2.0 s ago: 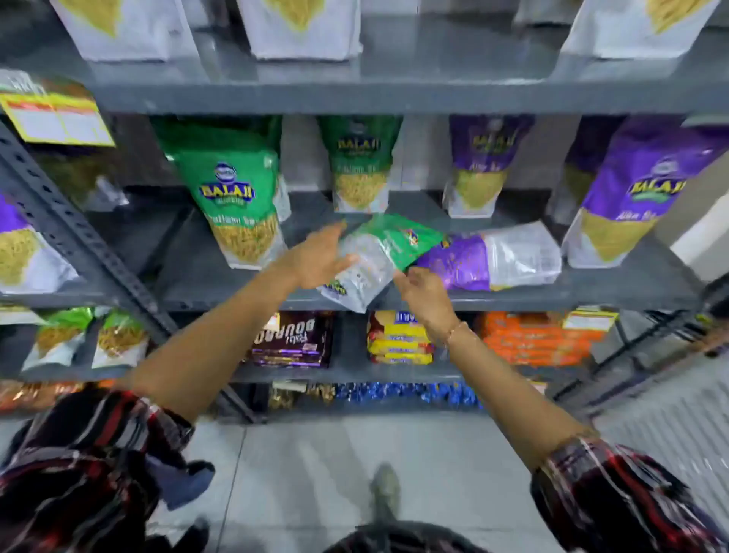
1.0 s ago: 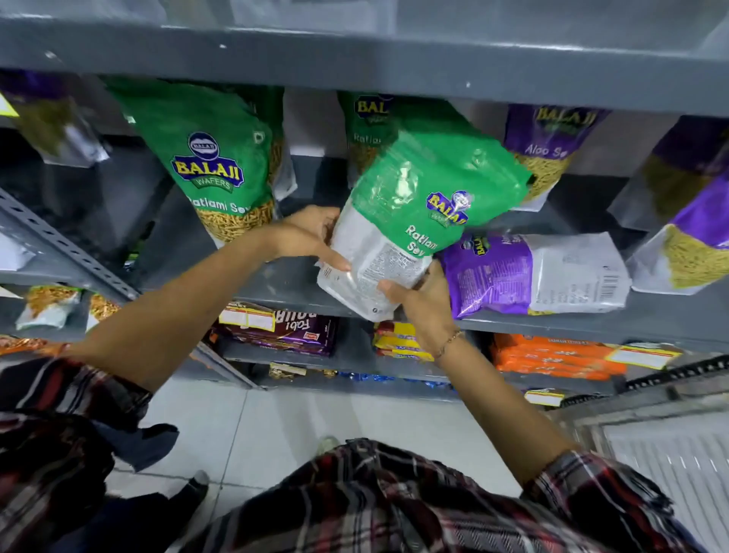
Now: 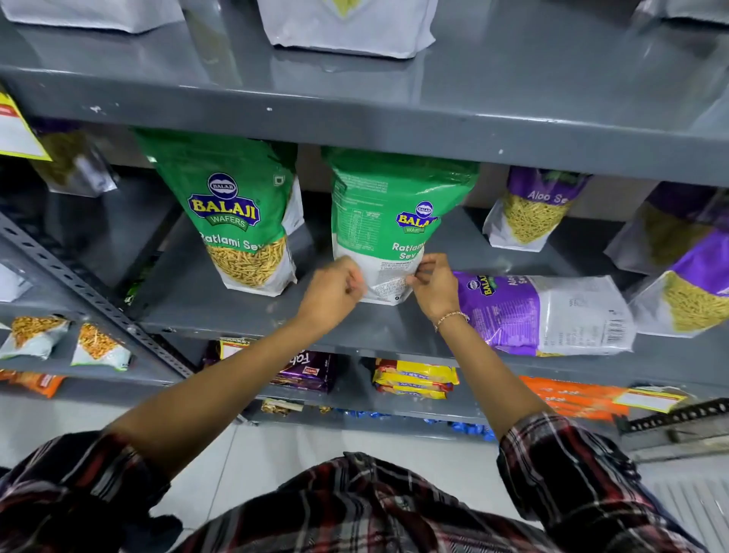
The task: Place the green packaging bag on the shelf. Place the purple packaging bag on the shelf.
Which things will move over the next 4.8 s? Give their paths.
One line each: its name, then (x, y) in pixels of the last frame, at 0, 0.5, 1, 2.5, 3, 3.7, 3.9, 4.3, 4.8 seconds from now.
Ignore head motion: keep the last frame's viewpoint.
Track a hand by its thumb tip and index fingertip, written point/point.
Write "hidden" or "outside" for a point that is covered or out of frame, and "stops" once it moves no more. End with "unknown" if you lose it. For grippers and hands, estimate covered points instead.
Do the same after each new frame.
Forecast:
purple Balaji Aloo Sev bag: (541, 315) (541, 315) (541, 315) (537, 300) (577, 242) (591, 258) (584, 256) (571, 245) (581, 248)
left hand: (362, 286)/(356, 278) (387, 295)/(353, 272) (346, 259)/(350, 254) (530, 323)/(521, 327) (538, 252)/(519, 261) (566, 306)/(550, 295) (568, 310)/(535, 288) (513, 271)/(509, 252) (536, 309)/(510, 264)
right hand: (408, 278)/(419, 264) (390, 319)/(376, 297) (404, 289)/(418, 246) (587, 310)/(577, 309) (571, 294)/(592, 277) (560, 313)/(580, 305) (559, 335)/(558, 310) (558, 306)/(596, 274) (555, 317)/(565, 280)

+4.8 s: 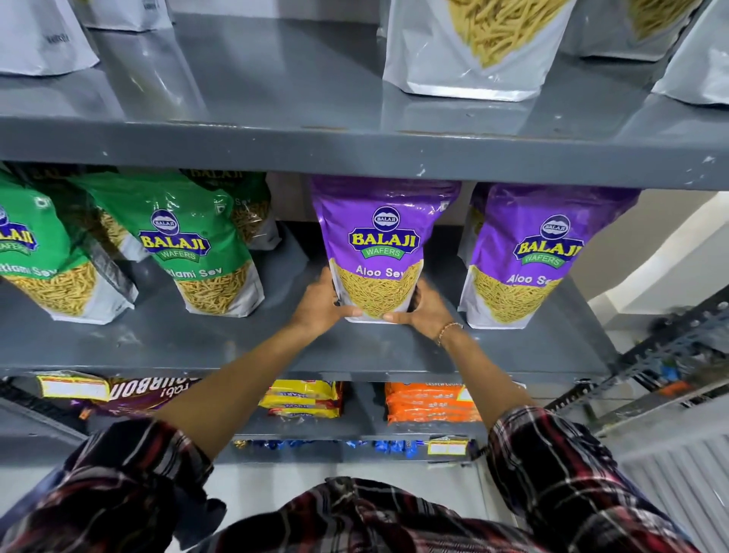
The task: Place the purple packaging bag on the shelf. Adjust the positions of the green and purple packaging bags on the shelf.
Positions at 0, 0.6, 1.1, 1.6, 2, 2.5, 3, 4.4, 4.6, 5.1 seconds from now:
green Balaji Ratlami Sev bag: (186, 245) (186, 245) (186, 245) (186, 245) (186, 245) (186, 245) (186, 245) (149, 299) (141, 297) (141, 297)
purple Balaji Aloo Sev bag: (380, 249) (381, 292) stops
purple Balaji Aloo Sev bag: (535, 253) (535, 253) (535, 253) (527, 252) (542, 285) (543, 314) stops
green Balaji Ratlami Sev bag: (48, 251) (48, 251) (48, 251) (48, 251) (48, 251) (48, 251) (48, 251) (48, 251) (48, 251) (62, 237)
left hand: (363, 312)/(343, 271) (362, 362)/(341, 322) (423, 375)/(411, 367) (498, 299)/(471, 282) (503, 334)/(486, 313) (486, 376)/(479, 366) (205, 320)/(206, 307) (159, 351)/(139, 315) (77, 334)/(39, 319) (42, 306)/(30, 283)
right hand: (380, 319)/(397, 282) (383, 369)/(402, 327) (480, 353)/(493, 345) (540, 318)/(544, 296) (554, 352)/(561, 330) (545, 378)/(548, 384) (263, 350)/(268, 339) (234, 356)/(248, 346) (135, 399)/(133, 394) (68, 304)/(103, 283)

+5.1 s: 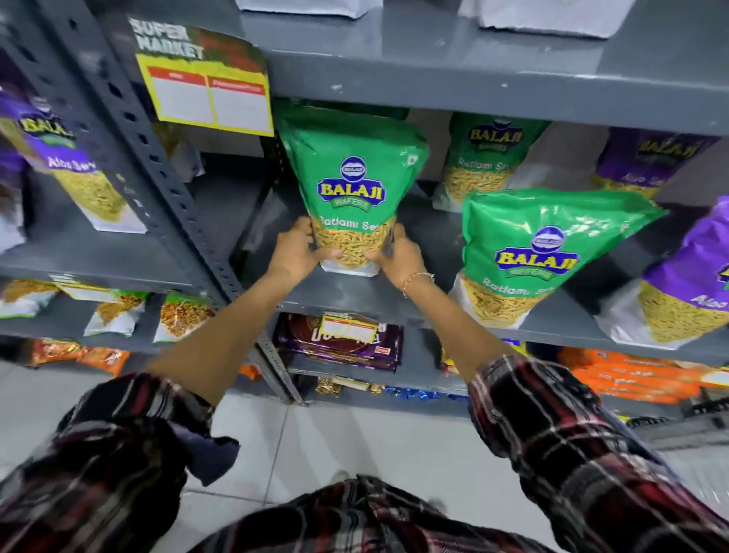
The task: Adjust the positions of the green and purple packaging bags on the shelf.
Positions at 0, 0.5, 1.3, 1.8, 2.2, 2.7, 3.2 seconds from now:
green Balaji Ratlami Sev bag: (530, 259) (530, 259) (530, 259) (530, 259) (527, 261) (516, 249) (513, 250)
purple Balaji Aloo Sev bag: (686, 285) (686, 285) (686, 285) (686, 285) (686, 285) (686, 285) (721, 273)
green Balaji Ratlami Sev bag: (351, 192) (349, 223) (344, 221) (338, 227) stops
left hand: (340, 256)/(319, 233) (329, 288)/(308, 256) (343, 308)/(328, 273) (332, 310)/(297, 269) (498, 341)/(446, 271) (503, 324)/(462, 277) (563, 338)/(556, 337)
right hand: (366, 255)/(385, 239) (363, 291)/(379, 264) (363, 174)/(370, 136) (335, 161)/(353, 130) (592, 204)/(590, 164) (614, 181)/(600, 179) outside

